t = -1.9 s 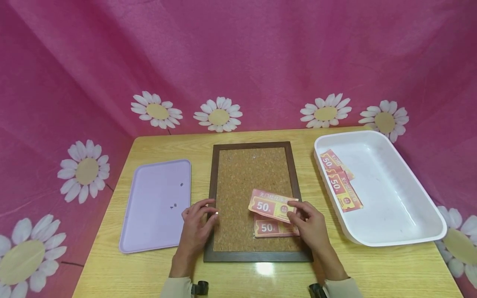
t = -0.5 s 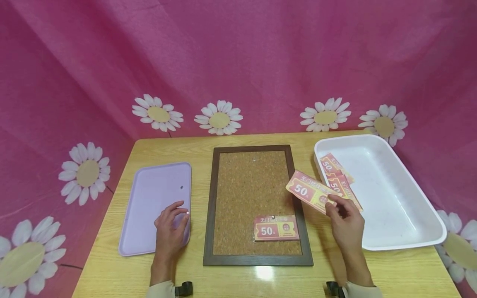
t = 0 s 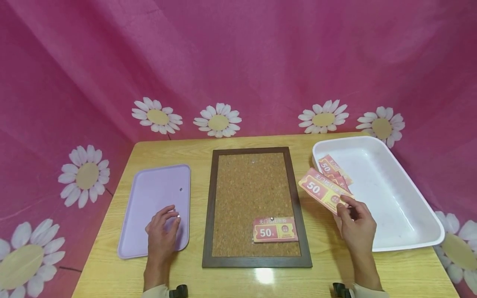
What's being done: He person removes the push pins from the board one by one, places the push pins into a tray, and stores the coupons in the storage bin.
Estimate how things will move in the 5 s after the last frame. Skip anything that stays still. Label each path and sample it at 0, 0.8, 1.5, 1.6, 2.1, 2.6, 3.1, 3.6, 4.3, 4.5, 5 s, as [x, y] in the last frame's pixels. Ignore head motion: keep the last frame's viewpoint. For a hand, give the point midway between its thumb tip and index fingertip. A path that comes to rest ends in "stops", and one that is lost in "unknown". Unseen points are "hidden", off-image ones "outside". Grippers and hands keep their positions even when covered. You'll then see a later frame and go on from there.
pink and yellow coupon: [326, 191] [343, 192] [351, 193] [351, 194] [347, 198] [346, 201] [343, 200] stops
small metal push pin: [179, 217] [173, 219] [170, 222] [170, 222] [173, 224] [174, 224] [175, 225] [174, 225] hidden hidden hidden
left hand: [184, 214] [179, 217] [176, 218] [177, 218] [179, 221] [180, 222] [181, 222] [180, 219] [175, 212] [175, 210] [184, 208]
right hand: [339, 198] [353, 202] [359, 202] [359, 203] [353, 204] [349, 208] [343, 211] [345, 211] [350, 207] [347, 201] [336, 202]

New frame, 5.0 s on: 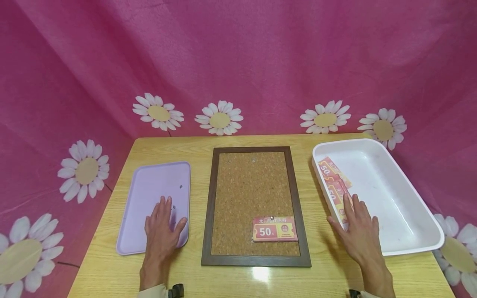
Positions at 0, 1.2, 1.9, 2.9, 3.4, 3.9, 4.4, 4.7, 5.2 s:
left hand: [184, 206] [212, 207] [236, 208] [249, 211] [260, 214] [269, 215] stops
right hand: [336, 203] [317, 208] [299, 215] [293, 219] [292, 220] stops

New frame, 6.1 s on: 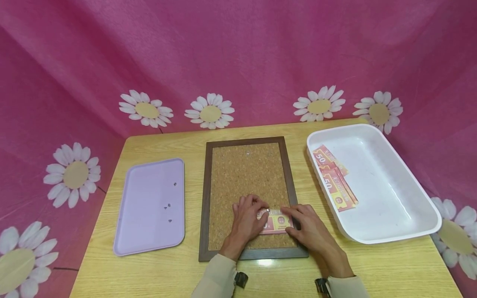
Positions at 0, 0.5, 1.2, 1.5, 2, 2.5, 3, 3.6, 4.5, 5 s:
pink and yellow coupon: [272, 222] [272, 222] [272, 222] [272, 222] [272, 222] [272, 222] [272, 222] [273, 223] [279, 217] [284, 209]
small metal push pin: [268, 210] [268, 211] [268, 212] [267, 211] [268, 212] [268, 213] [269, 214] [265, 211] [250, 207] [242, 207]
left hand: [269, 207] [269, 207] [270, 208] [270, 208] [270, 207] [270, 208] [270, 209] [267, 208] [253, 204] [245, 203]
right hand: [285, 215] [283, 215] [283, 216] [282, 217] [282, 218] [282, 218] [282, 218] [285, 216] [291, 210] [298, 203]

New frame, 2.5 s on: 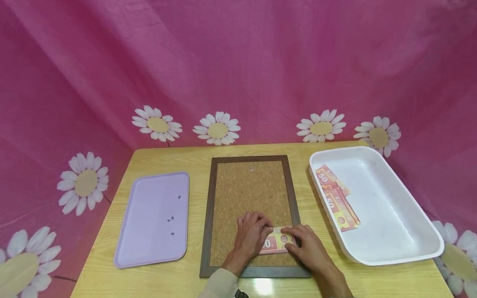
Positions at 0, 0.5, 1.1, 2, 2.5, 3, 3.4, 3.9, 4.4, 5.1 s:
pink and yellow coupon: [274, 240] [274, 240] [276, 239] [282, 233] [287, 225] [296, 219] [306, 214] [316, 207] [324, 207] [337, 202]
small metal push pin: [271, 228] [271, 229] [268, 226] [254, 221] [246, 220] [234, 219] [225, 219] [210, 219] [196, 222] [180, 222]
left hand: [273, 224] [273, 224] [270, 223] [257, 218] [249, 216] [238, 215] [229, 215] [216, 217] [202, 218] [185, 219]
right hand: [284, 234] [284, 234] [288, 231] [294, 225] [301, 219] [311, 215] [321, 211] [330, 210] [337, 211] [348, 211]

